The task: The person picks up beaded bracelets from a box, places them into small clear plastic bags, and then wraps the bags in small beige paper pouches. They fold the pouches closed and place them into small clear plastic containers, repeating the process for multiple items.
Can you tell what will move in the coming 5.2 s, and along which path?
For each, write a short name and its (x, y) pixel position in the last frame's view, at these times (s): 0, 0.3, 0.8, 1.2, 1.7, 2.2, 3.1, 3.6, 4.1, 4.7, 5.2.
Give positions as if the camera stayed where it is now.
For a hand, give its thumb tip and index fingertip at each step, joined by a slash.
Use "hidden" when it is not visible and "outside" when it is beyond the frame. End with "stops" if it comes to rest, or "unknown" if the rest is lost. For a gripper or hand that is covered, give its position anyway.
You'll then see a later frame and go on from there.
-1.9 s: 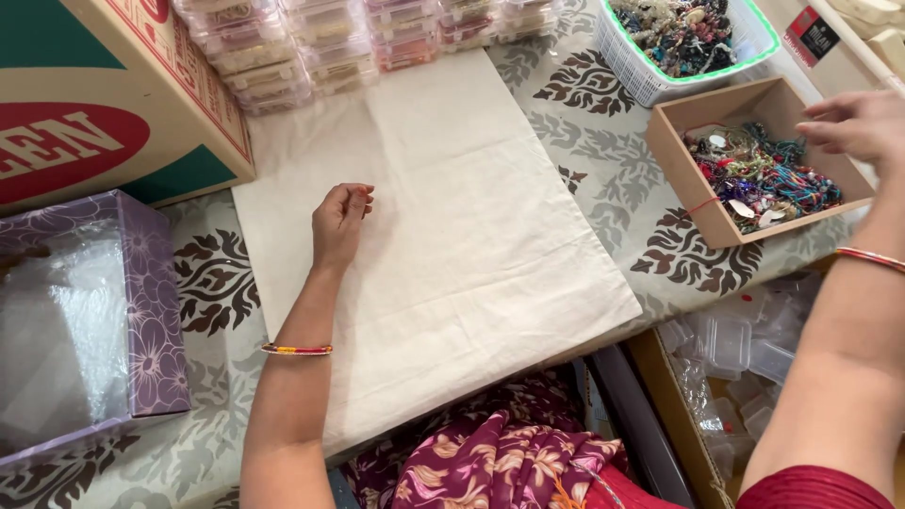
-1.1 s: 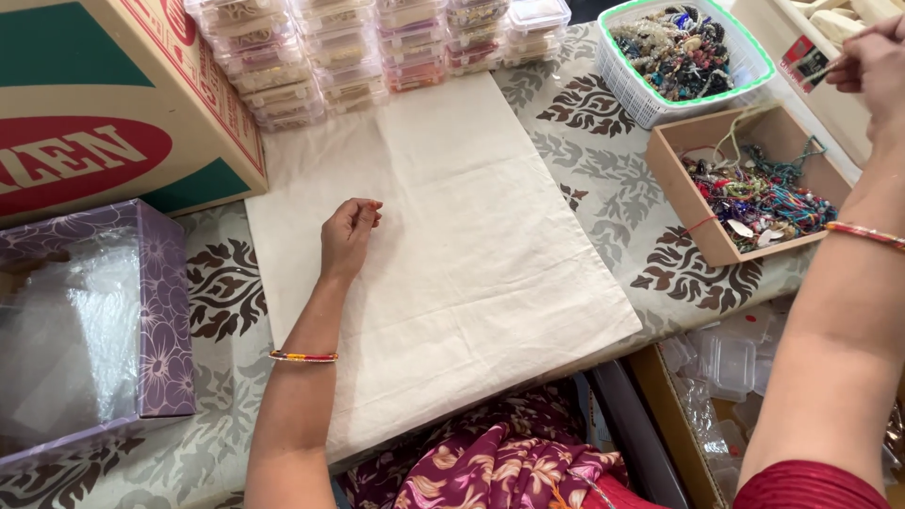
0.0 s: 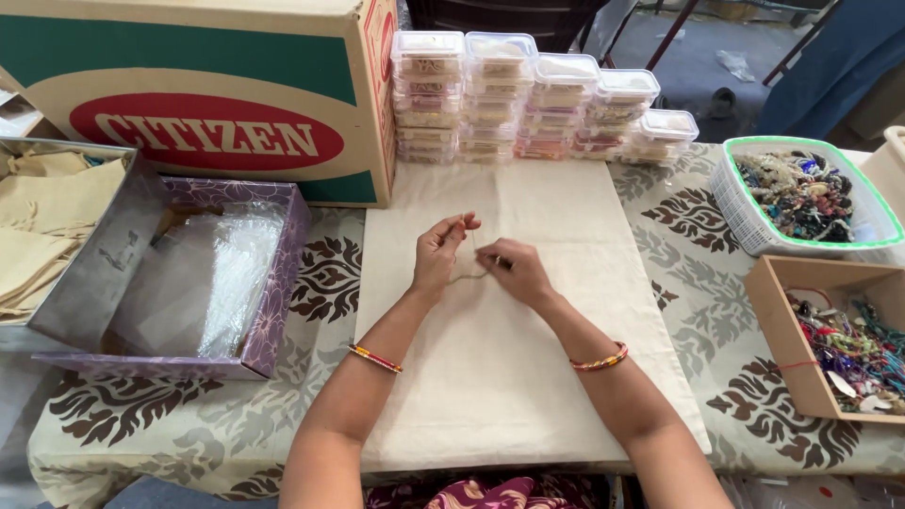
green beaded bracelet: (474, 274) (488, 261) (488, 263) (468, 254) (473, 248) (480, 256) (481, 251) (479, 257) (479, 258) (495, 256) (494, 256)
left hand: (462, 224)/(474, 220) (480, 241)/(489, 248) (479, 251)/(484, 253) (471, 239)/(476, 231) (471, 242)/(478, 231) (478, 263)/(482, 258) (483, 261)/(487, 249) (478, 266)/(484, 259) (473, 262)/(476, 256) (333, 216)/(340, 209) (251, 266)/(236, 248)
right hand: (485, 253)/(484, 249) (494, 237)/(495, 238) (502, 237)/(498, 244) (470, 269)/(476, 271) (480, 256)/(471, 255) (492, 252)/(495, 249) (492, 258)/(497, 248) (487, 263)/(492, 249) (483, 263)/(492, 258) (498, 256)/(506, 248) (495, 258)/(503, 252)

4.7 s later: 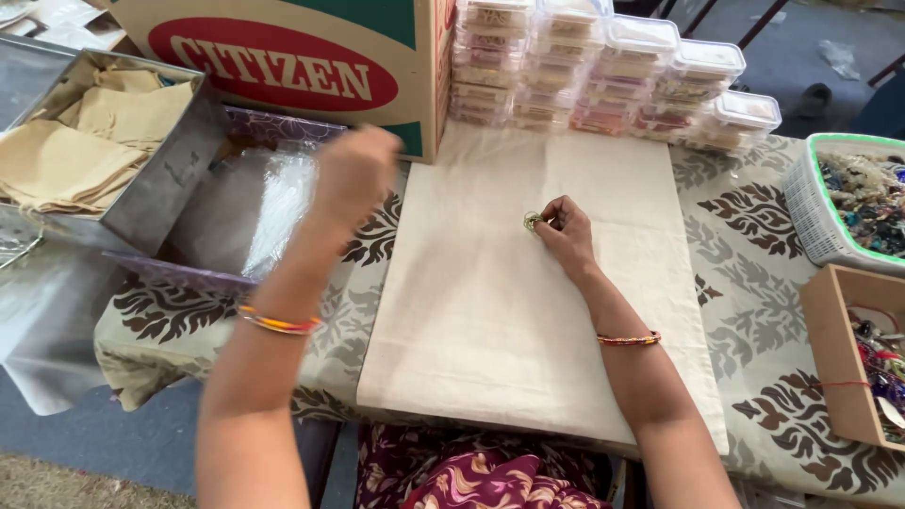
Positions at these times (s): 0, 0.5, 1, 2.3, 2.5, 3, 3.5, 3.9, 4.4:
green beaded bracelet: (533, 222) (532, 221) (531, 223) (536, 221) (548, 211) (556, 203) (543, 209) (525, 218) (518, 225)
small clear plastic bag: hidden hidden hidden (393, 137) (456, 194) (468, 202) (472, 196) (478, 201) (481, 198)
left hand: (382, 155)/(390, 149) (300, 198)/(288, 180) (251, 163)/(249, 155) (443, 162)/(440, 149) (510, 219)/(517, 210) (514, 238)/(517, 222) (517, 233)/(516, 222) (512, 218)/(519, 209) (508, 212)/(510, 187)
right hand: (537, 222)/(546, 215) (533, 223)/(542, 219) (533, 223)/(542, 219) (538, 222)/(547, 220) (549, 212)/(559, 213) (561, 204)/(570, 205) (547, 213)/(555, 212) (529, 223)/(537, 217) (520, 230)/(521, 220)

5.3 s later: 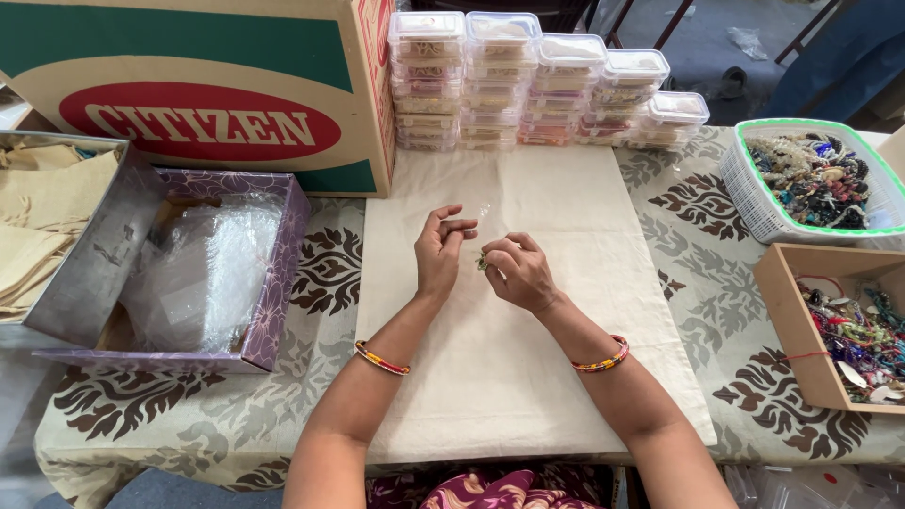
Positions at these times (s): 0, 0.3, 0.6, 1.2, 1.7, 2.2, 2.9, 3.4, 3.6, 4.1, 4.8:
green beaded bracelet: (484, 262) (487, 250) (485, 243) (506, 219) (466, 251) (480, 245) (460, 249) (462, 225) (462, 236) (464, 244) (461, 247)
small clear plastic bag: (445, 223) (440, 224) (440, 224) (483, 198) (493, 224) (494, 213) (493, 221) (489, 216) (489, 221) (492, 230) (492, 245)
left hand: (457, 232)/(461, 209) (466, 232)/(471, 208) (473, 231)/(480, 205) (447, 195)/(449, 160) (449, 218)/(453, 217) (471, 239)/(472, 228) (466, 234)/(464, 227) (454, 225)/(455, 223) (454, 229)/(454, 219) (458, 232)/(462, 225) (463, 241)/(466, 231)
right hand: (491, 257)/(490, 259) (495, 249)/(500, 244) (498, 240)/(498, 236) (514, 215)/(525, 211) (527, 213)/(526, 205) (522, 209)/(524, 200) (523, 230)/(524, 213) (526, 225)/(525, 217) (515, 233)/(515, 228) (523, 228)/(523, 224) (522, 240)/(520, 230)

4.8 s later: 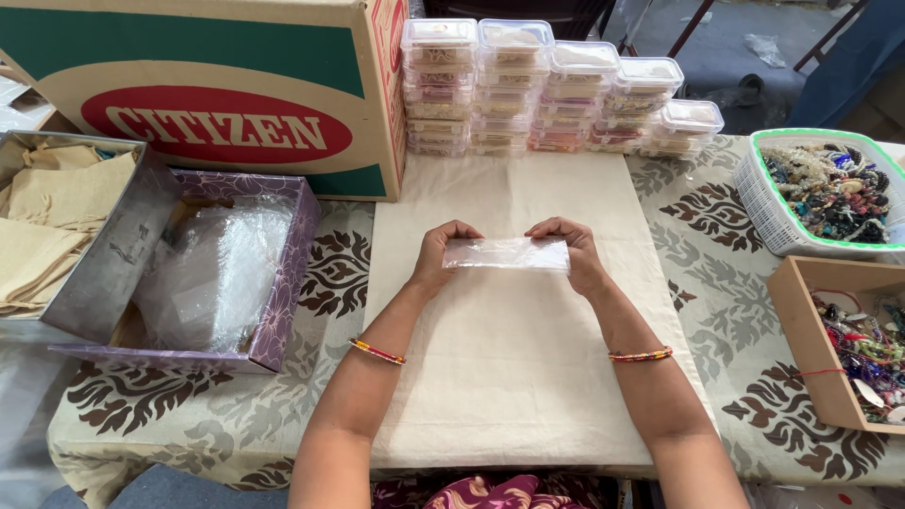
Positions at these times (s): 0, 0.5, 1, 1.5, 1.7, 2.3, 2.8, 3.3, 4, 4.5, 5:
green beaded bracelet: (475, 254) (476, 261) (476, 255) (474, 221) (483, 237) (481, 248) (478, 248) (506, 244) (500, 270) (494, 267) (494, 262)
small clear plastic bag: (506, 253) (510, 244) (508, 248) (513, 220) (519, 224) (515, 238) (515, 242) (538, 213) (504, 253) (495, 260) (495, 253)
left hand: (477, 249)/(481, 238) (478, 244)/(482, 239) (458, 237)/(464, 237) (454, 233)/(464, 219) (473, 234)/(469, 234) (470, 238)/(476, 229) (461, 238)/(475, 236) (494, 248)/(495, 242) (492, 253)/(490, 250) (480, 248)/(479, 249) (490, 253)/(487, 246)
right hand: (537, 249)/(536, 238) (540, 232)/(541, 228) (558, 239)/(547, 232) (561, 220)/(561, 220) (561, 223)/(565, 221) (553, 227)/(556, 220) (556, 233)/(554, 228) (525, 235)/(525, 221) (508, 255)/(502, 245) (509, 277)/(495, 249) (503, 257)/(500, 249)

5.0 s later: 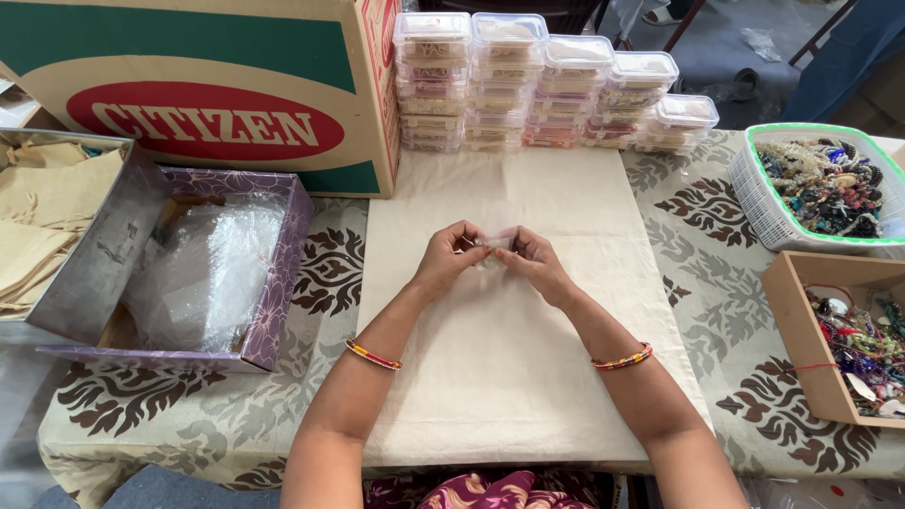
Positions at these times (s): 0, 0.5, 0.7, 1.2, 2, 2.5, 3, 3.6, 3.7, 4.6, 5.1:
green beaded bracelet: (491, 259) (495, 267) (494, 267) (489, 260) (490, 255) (492, 255) (496, 253) (501, 254) (501, 254) (505, 259) (516, 246)
small clear plastic bag: (492, 249) (497, 244) (495, 246) (491, 257) (490, 253) (492, 255) (496, 253) (500, 256) (500, 255) (505, 259) (516, 246)
beige drawstring pouch: (24, 252) (24, 252) (24, 252) (24, 252) (24, 252) (24, 252) (24, 252) outside (20, 254) (17, 253) (447, 205)
left hand: (487, 250)/(484, 242) (493, 254)/(486, 245) (489, 248)/(483, 246) (476, 249)/(474, 246) (485, 245)/(486, 239) (486, 244)/(486, 241) (457, 231)/(454, 221) (53, 272)/(9, 253) (35, 257)/(1, 249) (21, 240)/outside (458, 230)/(449, 230)
right hand: (500, 254)/(497, 246) (506, 249)/(495, 241) (503, 248)/(497, 246) (502, 256)/(493, 248) (500, 251)/(498, 237) (493, 253)/(491, 233) (499, 244)/(495, 235) (512, 244)/(507, 239) (513, 244)/(508, 239) (515, 247)/(510, 243) (529, 239)/(526, 233)

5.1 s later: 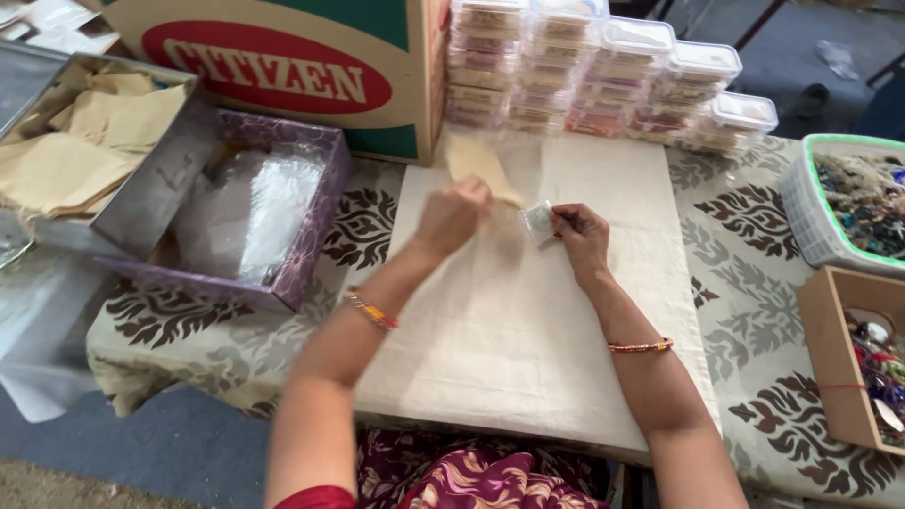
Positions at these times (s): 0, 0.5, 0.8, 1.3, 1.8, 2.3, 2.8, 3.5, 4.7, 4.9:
small clear plastic bag: (539, 222) (545, 196) (510, 214) hidden hidden hidden hidden hidden hidden hidden
beige drawstring pouch: (478, 167) (482, 188) (495, 182) (498, 187) (503, 197) (521, 204) (521, 206) (523, 215) (515, 253) (531, 215)
left hand: (485, 196)/(477, 195) (489, 210)/(487, 209) (496, 211)/(508, 197) (504, 223)/(520, 204) (496, 230)/(522, 219) (502, 223)/(507, 213) (496, 231)/(497, 212) (483, 255)/(490, 250) (526, 226)/(533, 192) (520, 217)/(529, 193)
right hand: (553, 216)/(551, 210) (556, 208)/(575, 189) (528, 220)/(527, 211) (523, 229)/(518, 223) (492, 247)/(500, 237) (519, 235)/(532, 225) (560, 229)/(564, 221) (582, 224)/(576, 224) (544, 221)/(545, 199) (540, 218)/(550, 192)

